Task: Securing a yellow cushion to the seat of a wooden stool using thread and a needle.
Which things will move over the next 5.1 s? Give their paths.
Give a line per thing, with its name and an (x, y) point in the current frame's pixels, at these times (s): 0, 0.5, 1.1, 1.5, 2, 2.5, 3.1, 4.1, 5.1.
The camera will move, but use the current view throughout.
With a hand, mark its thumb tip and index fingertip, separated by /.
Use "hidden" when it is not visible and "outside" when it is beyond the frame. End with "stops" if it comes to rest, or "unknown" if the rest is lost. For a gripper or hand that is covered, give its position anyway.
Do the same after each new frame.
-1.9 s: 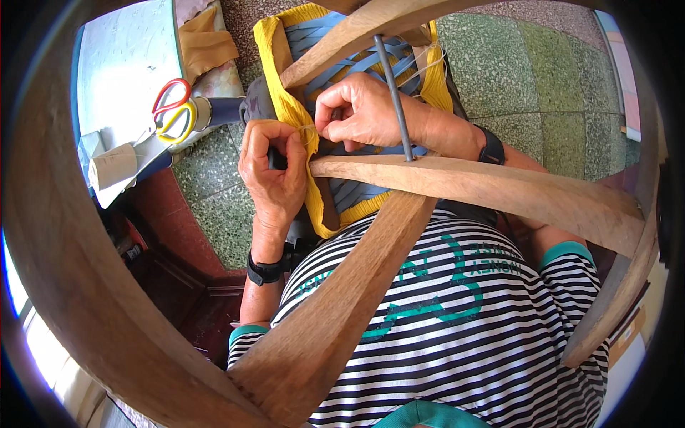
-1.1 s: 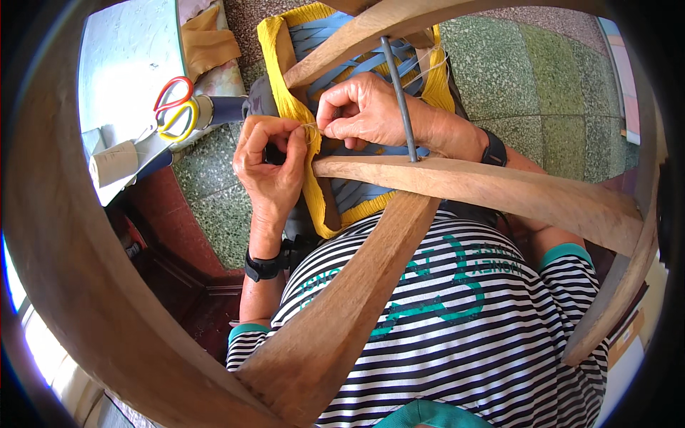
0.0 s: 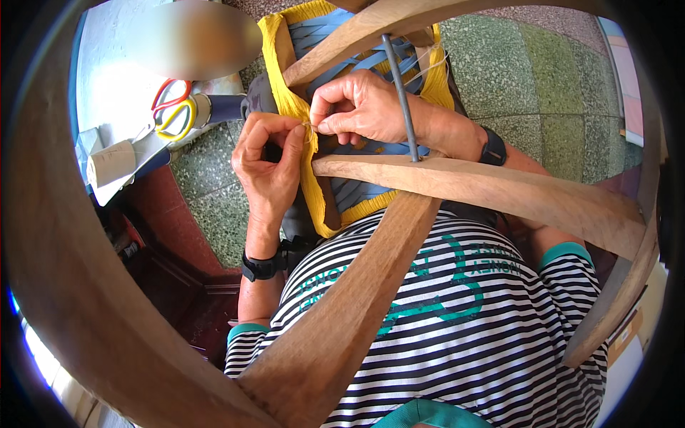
needle with pale thread: (309, 125) (317, 120) (399, 97) (419, 95) (382, 102) (366, 104) (399, 90) (453, 75) (443, 48)
left hand: (299, 126)/(294, 127) (293, 126)/(288, 127) (300, 142)/(298, 140) (311, 125)/(308, 132) (291, 128)/(294, 130) (285, 119)/(290, 121) (358, 92)/(356, 98) (382, 95)/(378, 100) (367, 81)/(364, 85)
right hand: (319, 128)/(320, 130) (339, 124)/(342, 126) (464, 49)/(456, 49) (519, 60)/(508, 58) (446, 93)/(441, 84) (424, 83)/(422, 80) (424, 70)/(428, 65) (524, 55)/(507, 45) unknown

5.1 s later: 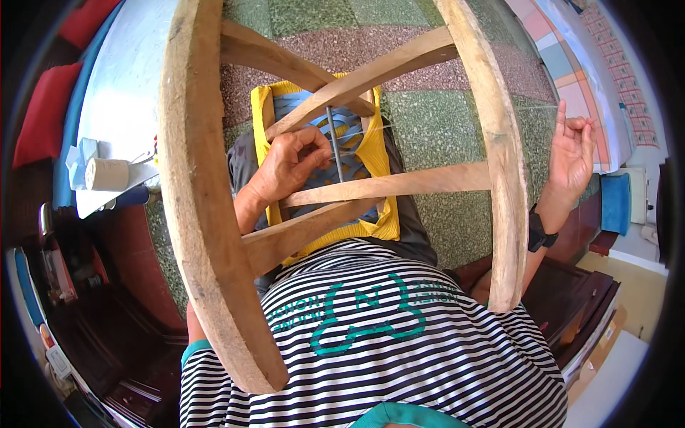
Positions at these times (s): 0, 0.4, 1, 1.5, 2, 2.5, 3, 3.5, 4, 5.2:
scissors with red and yellow handles: (153, 159) (153, 159) (153, 159) (153, 159) (153, 159) (153, 159) (152, 158) (145, 162) (134, 155) (271, 153)
needle with pale thread: (385, 127) (364, 145) (360, 148) (350, 152) (363, 145) (369, 141) (364, 140) (364, 141) (323, 161) hidden
left hand: (326, 155)/(323, 158) (323, 159)/(320, 163) (322, 158)/(320, 161) (316, 164)/(314, 162) (235, 150)/(229, 143) (180, 165)/(185, 168) (185, 154)/(198, 146) (186, 156)/(192, 147) (191, 181)/(203, 170) (282, 184)/(286, 183)
right hand: (584, 125)/(584, 117) (427, 107)/(424, 102) (392, 110)/(390, 107) (401, 109)/(401, 98) (418, 123)/(413, 120) (422, 128)/(419, 136) (419, 132)/(416, 140) (415, 135)/(412, 141) (364, 149)/(351, 146) (300, 136)/(274, 157)

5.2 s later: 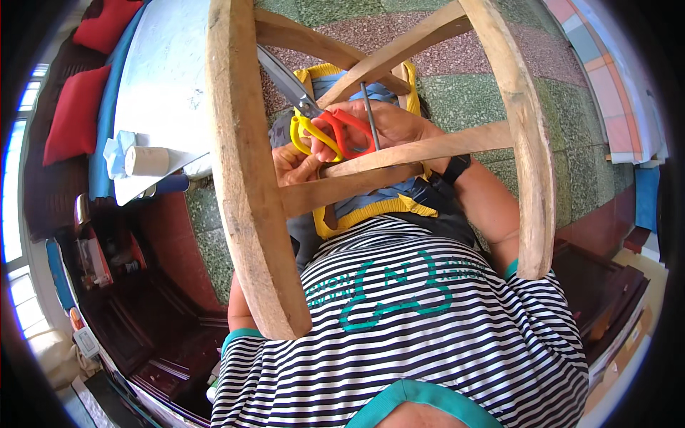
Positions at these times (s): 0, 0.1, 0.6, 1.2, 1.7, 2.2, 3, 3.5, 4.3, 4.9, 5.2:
scissors with red and yellow handles: (315, 114) (321, 118) (434, 114) (496, 111) (472, 140) (463, 141) (434, 124) (396, 115) (396, 117) (476, 110) (439, 94)
needle with pale thread: hidden hidden (355, 136) (390, 126) (410, 123) (374, 125) (342, 123) (331, 131) (330, 128) (329, 126) (335, 129)
left hand: (325, 158)/(329, 157) (328, 151)/(336, 145) (318, 164)/(324, 157) (368, 134)/(376, 117) (398, 128)/(392, 129) (341, 125)/(344, 130) (310, 105)/(316, 113) (313, 114)/(315, 122) (291, 123)/(298, 132) (280, 129)/(285, 138) (291, 137)/(293, 145)
right hand: (342, 107)/(317, 128) (352, 105)/(325, 127) (458, 125)/(446, 105) (515, 133)/(486, 126) (474, 166)/(476, 162) (472, 170)/(474, 162) (452, 155)/(451, 132) (418, 147)/(424, 121) (421, 143)/(418, 119) (468, 132)/(472, 121) (426, 116)/(428, 103)

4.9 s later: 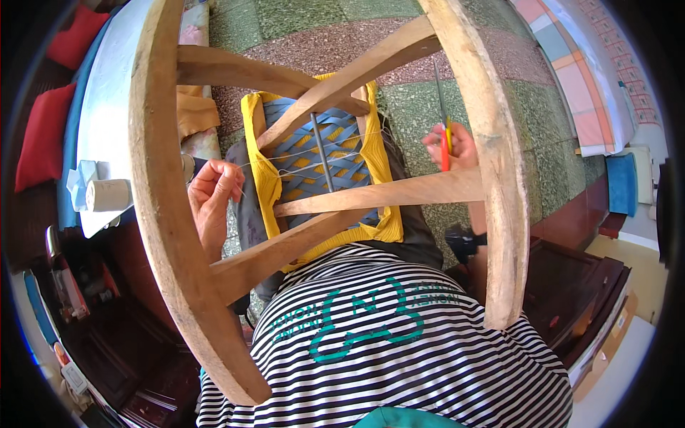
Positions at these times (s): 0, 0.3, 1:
scissors with red and yellow handles: (445, 128) (405, 118) (409, 95)
needle with pale thread: (284, 158) (290, 160) (304, 165)
left hand: (231, 166)/(237, 175) (244, 174)/(247, 182) (254, 174)/(255, 179)
right hand: (435, 149)/(440, 136) (390, 135)/(392, 121) (391, 107)/(396, 98)

